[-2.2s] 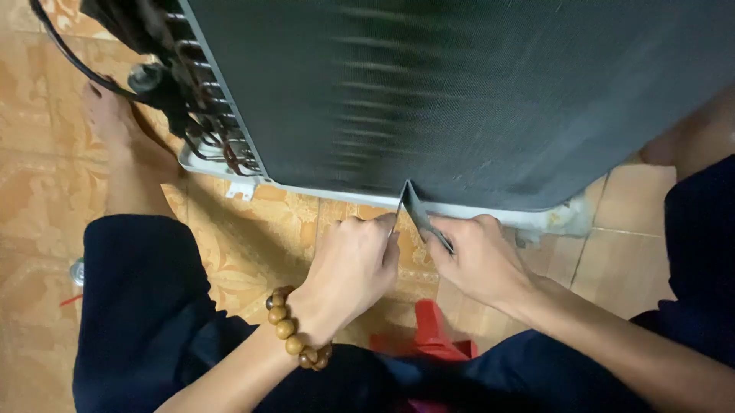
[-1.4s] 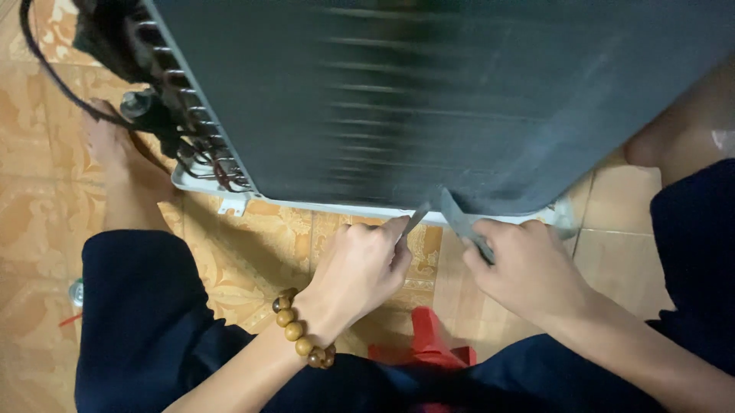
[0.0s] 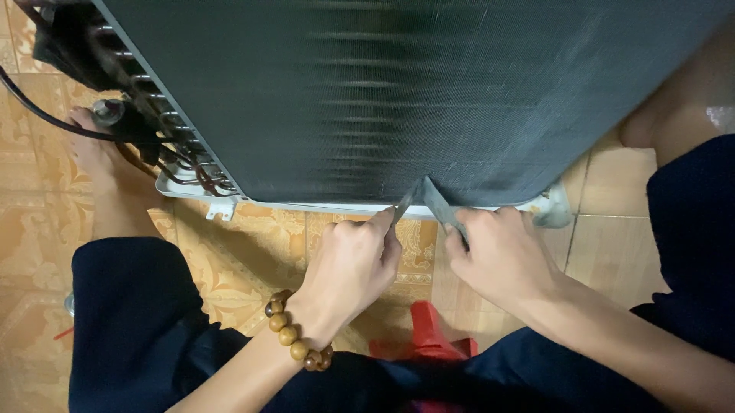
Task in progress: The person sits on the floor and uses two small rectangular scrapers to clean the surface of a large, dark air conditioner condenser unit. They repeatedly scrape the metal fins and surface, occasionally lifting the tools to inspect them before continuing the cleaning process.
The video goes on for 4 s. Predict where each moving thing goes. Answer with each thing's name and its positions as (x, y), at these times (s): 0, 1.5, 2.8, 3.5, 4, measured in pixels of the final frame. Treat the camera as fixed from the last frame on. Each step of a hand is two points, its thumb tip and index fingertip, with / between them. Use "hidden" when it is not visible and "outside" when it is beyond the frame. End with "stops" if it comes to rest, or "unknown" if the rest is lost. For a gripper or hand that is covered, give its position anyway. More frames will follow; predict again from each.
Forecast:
gray rectangular metal scraper: (443, 212) (445, 213) (445, 213) (451, 215) (502, 167)
left hand: (383, 233)/(392, 216) (382, 234)/(395, 215) (382, 234)/(391, 217) (381, 229)/(393, 193) (394, 238)/(385, 220)
right hand: (449, 233)/(474, 257) (447, 231)/(474, 259) (450, 232)/(475, 261) (462, 230)/(477, 248) (506, 219)/(515, 212)

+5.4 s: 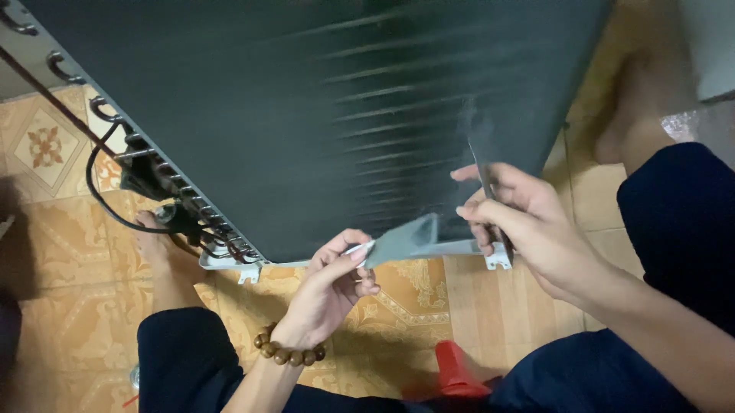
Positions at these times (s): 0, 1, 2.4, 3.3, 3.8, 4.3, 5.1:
gray metal scraper with white end: (397, 243) (408, 255) (392, 240) (396, 234) (397, 233) (399, 230) (402, 225)
gray rectangular metal scraper: (489, 197) (444, 233) (433, 232) (429, 227) (425, 227) (424, 225) (425, 220)
left hand: (361, 250)/(370, 243) (409, 272)/(395, 283) (392, 244)/(376, 265) (396, 240)/(379, 262) (398, 238)/(382, 259) (400, 238)/(384, 258) (399, 238)/(385, 250)
right hand: (474, 209)/(452, 179) (424, 254)/(408, 240) (432, 233)/(451, 248) (429, 233)/(446, 238) (426, 230)/(442, 238) (427, 229)/(443, 241) (425, 228)/(439, 231)

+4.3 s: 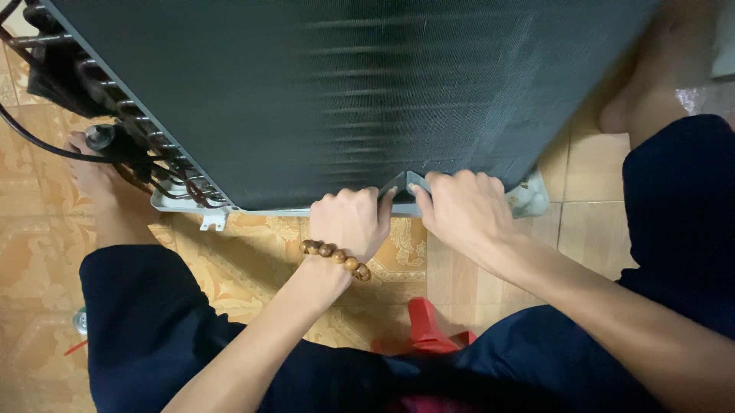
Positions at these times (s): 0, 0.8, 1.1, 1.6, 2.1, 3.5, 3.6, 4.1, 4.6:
left hand: (391, 198)/(370, 219) (389, 198)/(372, 211) (380, 205)/(373, 201) (388, 201)/(374, 206) stops

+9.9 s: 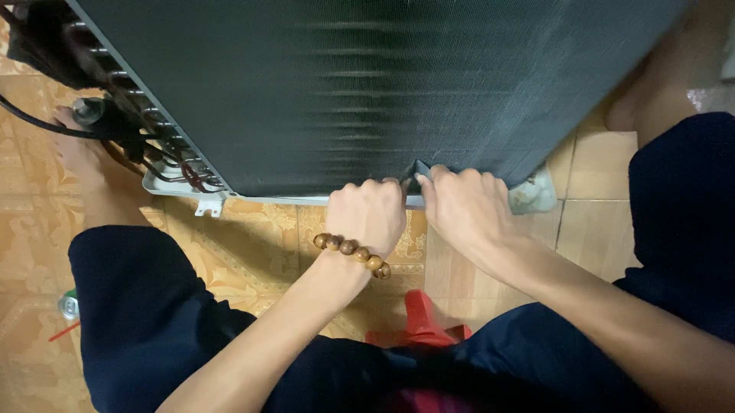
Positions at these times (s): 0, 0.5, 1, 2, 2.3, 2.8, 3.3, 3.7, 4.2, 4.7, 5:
gray metal scraper with white end: (405, 176) (408, 177) (406, 174) (418, 195) (415, 203) (412, 202) (413, 206) (411, 207) (414, 202) (417, 208) (427, 203)
gray rectangular metal scraper: (424, 172) (426, 173) (426, 171) (447, 218) (447, 217) (443, 213) (442, 216) (439, 218) (441, 216) (445, 221) (459, 212)
left hand: (388, 195)/(384, 201) (390, 197)/(386, 195) (384, 199)/(383, 187) (427, 199)/(415, 174) (424, 202)/(412, 172) (422, 199)/(411, 174) (432, 208)/(420, 176) (423, 204)/(414, 175) (415, 213)/(416, 178) (430, 216)/(421, 182) (447, 213)/(434, 169)
right hand: (426, 182)/(439, 192) (429, 182)/(440, 193) (427, 181)/(439, 196) (437, 180)/(427, 207) (435, 182)/(425, 203) (427, 178)/(421, 189) (425, 182)/(415, 195) (424, 186)/(417, 192) (426, 185)/(420, 189) (433, 190)/(427, 192) (442, 174)/(432, 176)

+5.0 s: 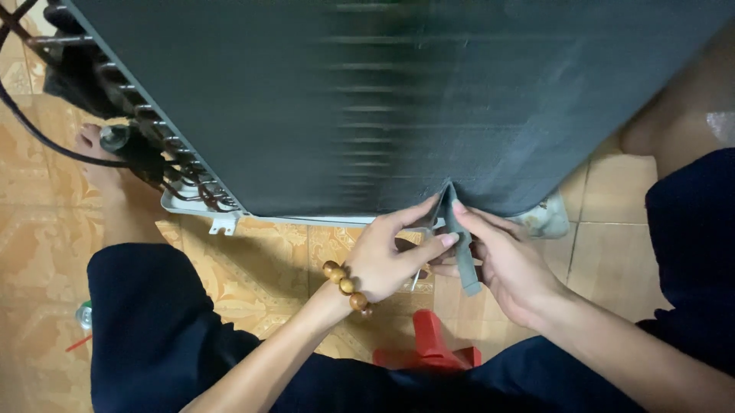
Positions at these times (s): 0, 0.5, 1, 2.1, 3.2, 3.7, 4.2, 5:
gray rectangular metal scraper: (462, 239) (470, 230) (469, 227) (472, 227) (468, 229) (466, 229) (464, 232) (475, 227)
right hand: (443, 203)/(434, 202) (454, 195)/(448, 192) (462, 202)/(456, 196) (473, 204)/(461, 198) (465, 203)/(453, 196) (458, 202)/(453, 192) (454, 207)/(448, 195) (468, 197)/(458, 195)

